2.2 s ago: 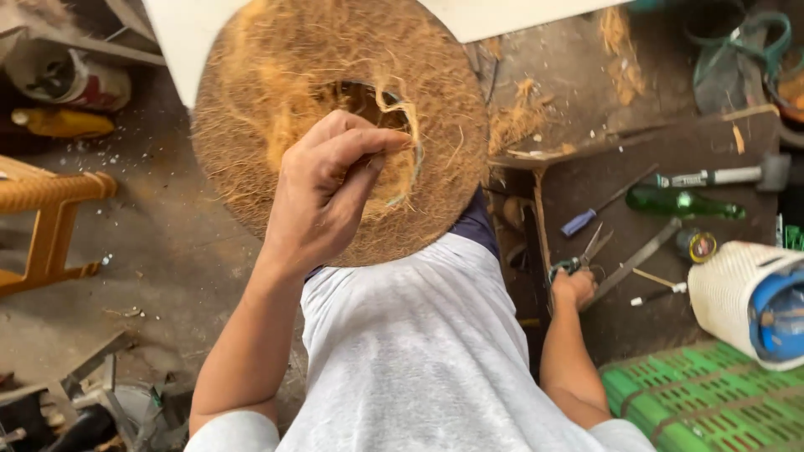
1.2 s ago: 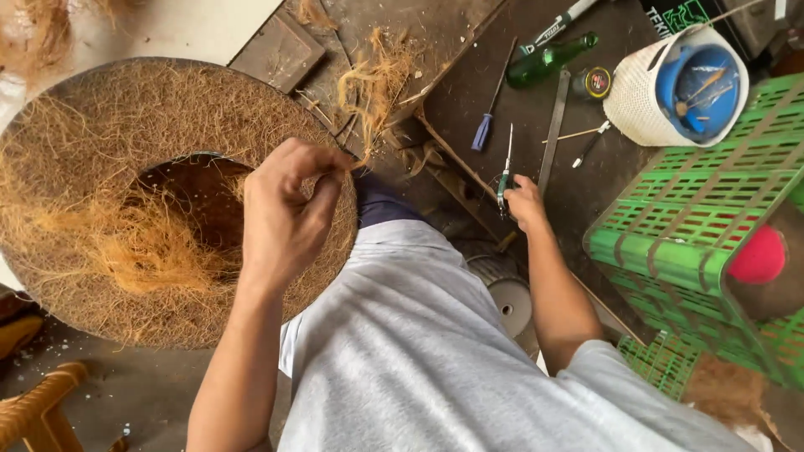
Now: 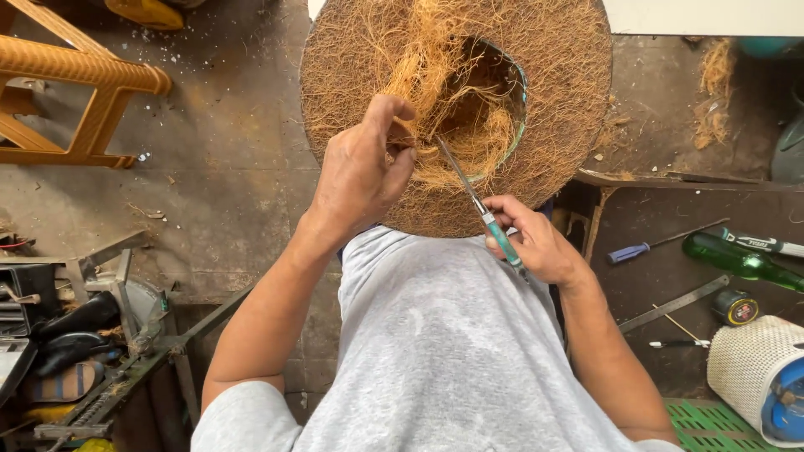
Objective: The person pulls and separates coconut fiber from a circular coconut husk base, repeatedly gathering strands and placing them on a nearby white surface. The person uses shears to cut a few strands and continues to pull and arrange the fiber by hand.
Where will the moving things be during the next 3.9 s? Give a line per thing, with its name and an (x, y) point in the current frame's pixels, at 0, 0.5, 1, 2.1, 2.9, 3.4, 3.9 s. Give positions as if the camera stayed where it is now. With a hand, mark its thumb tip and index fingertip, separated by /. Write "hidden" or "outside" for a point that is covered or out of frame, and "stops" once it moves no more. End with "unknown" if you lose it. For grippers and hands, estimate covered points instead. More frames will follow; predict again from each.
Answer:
teal-handled scissors: (484, 211) (492, 205) (491, 201) (483, 192) (491, 189) (492, 187) (495, 179)
left hand: (407, 151)/(409, 117) (425, 146)/(425, 118) (435, 143)/(430, 118) (442, 142)/(437, 134) (444, 148)/(437, 134) (449, 149)/(436, 139) (450, 148)/(442, 130)
right hand: (484, 241)/(477, 211) (483, 233)/(485, 200) (479, 230)/(482, 198) (465, 222)/(474, 186) (467, 222)/(478, 183) (472, 217)/(480, 178) (476, 215)/(490, 173)

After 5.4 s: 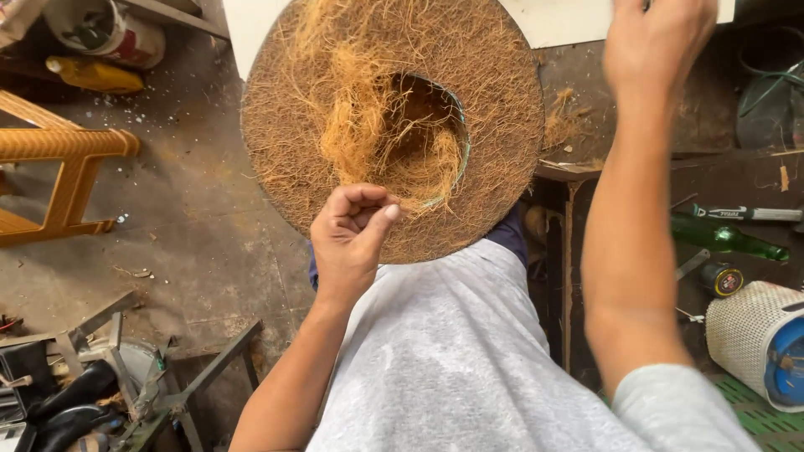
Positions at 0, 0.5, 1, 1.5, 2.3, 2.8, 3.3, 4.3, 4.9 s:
tuft of coconut fiber: (354, 123) (354, 123) (366, 113) (367, 144) (365, 147) (370, 134) (358, 124) (364, 127) (431, 142)
thin coconut fiber strands: (400, 203) (514, 198) hidden hidden hidden hidden hidden hidden hidden
left hand: (401, 207)/(388, 196) (506, 214)/(520, 169) (349, 158)/(333, 127) (314, 151)/(311, 129) (313, 173)/(300, 119) (375, 134)/(369, 110) (398, 197)/(378, 182) (373, 190)/(374, 186) (444, 158)/(441, 158)

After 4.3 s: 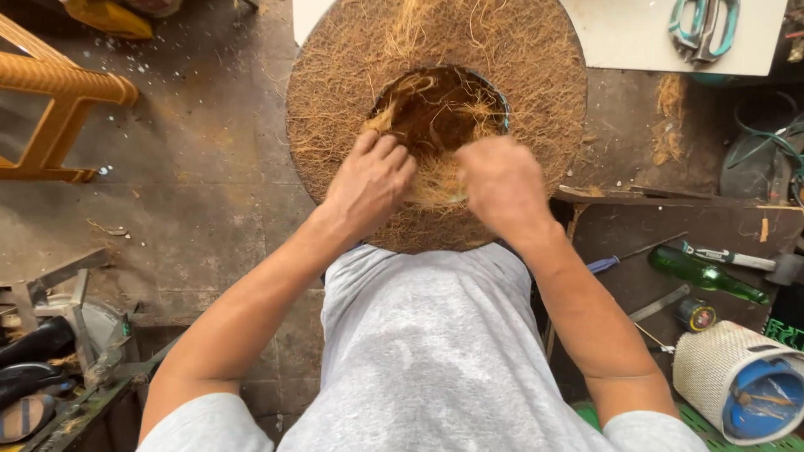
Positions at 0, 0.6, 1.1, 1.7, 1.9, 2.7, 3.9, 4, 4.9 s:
tuft of coconut fiber: (404, 110) (471, 136) (479, 139) (482, 152) (469, 156) (384, 122) (389, 118) (389, 119) (422, 147)
left hand: (401, 176)/(402, 172) (480, 155)/(475, 155) (466, 159)/(477, 144) (455, 152)/(460, 141) (432, 157)/(441, 148) (375, 135)/(365, 131) (361, 150)/(360, 157) (359, 153)/(358, 158) (414, 111)/(406, 111)
right hand: (460, 172)/(461, 169) (493, 158)/(500, 150) (489, 158)/(486, 165) (507, 157)/(508, 162) (499, 153)/(503, 146) (404, 108)/(392, 96) (430, 88)/(427, 102) (432, 88)/(429, 103) (430, 145)/(439, 126)

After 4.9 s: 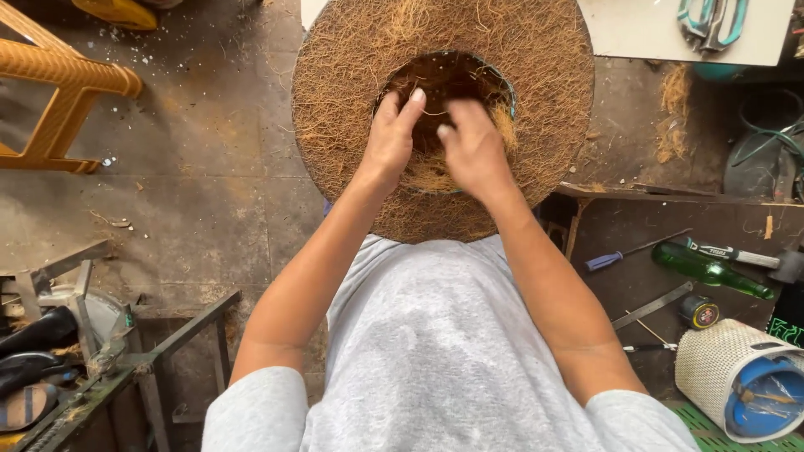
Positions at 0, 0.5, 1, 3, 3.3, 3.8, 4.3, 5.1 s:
tuft of coconut fiber: (430, 132) (428, 152) (437, 155) (437, 155) (437, 155) hidden hidden hidden
loose bunch of coconut fiber: hidden hidden outside outside (710, 70) (450, 118) (438, 156) (452, 152)
left hand: (424, 93)/(415, 95) (430, 176)/(395, 153) outside outside outside (455, 139)/(464, 145) (371, 137)/(383, 160) (446, 161)/(445, 131)
right hand: (438, 130)/(447, 111) (424, 202)/(443, 162) outside outside (737, 54)/outside (476, 121)/(463, 120) (498, 123)/(498, 153) (451, 133)/(445, 131)

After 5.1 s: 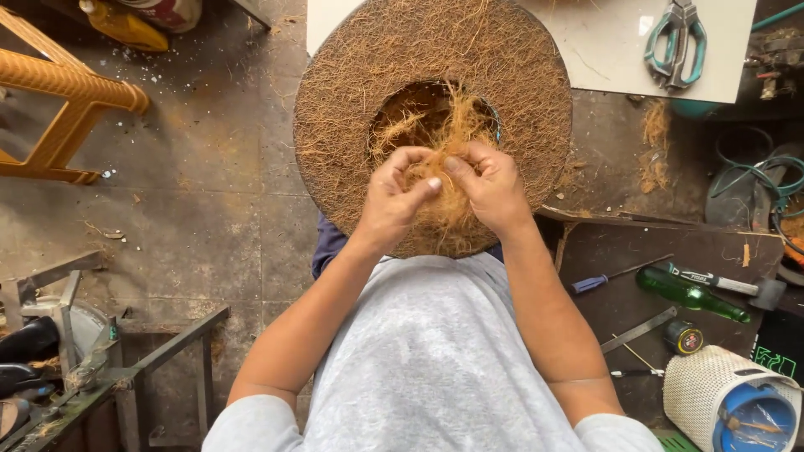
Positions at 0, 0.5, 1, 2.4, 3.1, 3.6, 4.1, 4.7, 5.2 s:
loose bunch of coconut fiber: (445, 173) (442, 161) (465, 144) (435, 132) (418, 135) (446, 137) (419, 149) (471, 166) (453, 169)
left hand: (439, 181)/(439, 153) (410, 165)/(396, 123) (403, 142)/(396, 165) (424, 152)/(419, 148) (415, 161)/(374, 122) (437, 165)/(404, 116) (391, 152)/(366, 120) (454, 188)/(448, 131) unknown
right hand: (444, 155)/(439, 154) (496, 135)/(483, 153) (574, 84)/(556, 105) (445, 174)/(446, 176) (647, 153)/(666, 153) (466, 179)/(467, 155) (495, 162)/(485, 171) (492, 151)/(484, 155) (485, 154)/(476, 156)

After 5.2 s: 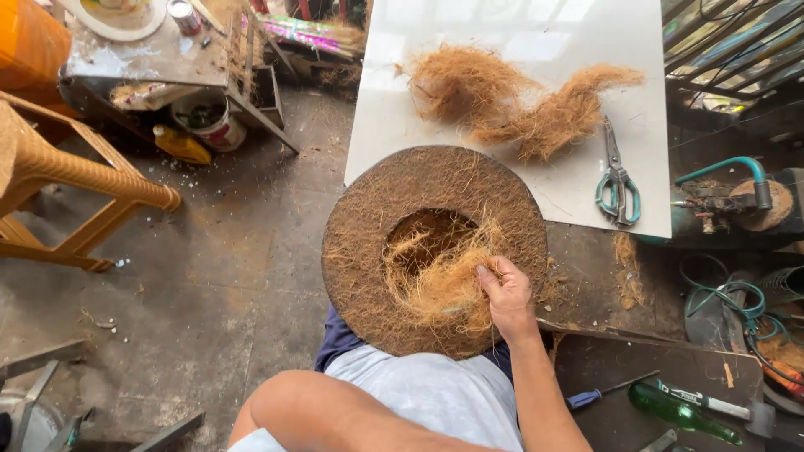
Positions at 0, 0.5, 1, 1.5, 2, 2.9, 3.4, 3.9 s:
loose bunch of coconut fiber: (452, 279) (449, 284) (480, 267) (455, 285) (446, 273) (437, 255) (464, 251) (442, 248)
right hand: (478, 268)/(471, 269) (476, 266)/(468, 267) (475, 271)/(466, 271) (475, 262)/(471, 274) (488, 257)/(487, 274) (474, 245)/(474, 244) (517, 239)/(516, 234) (472, 252)/(473, 243)

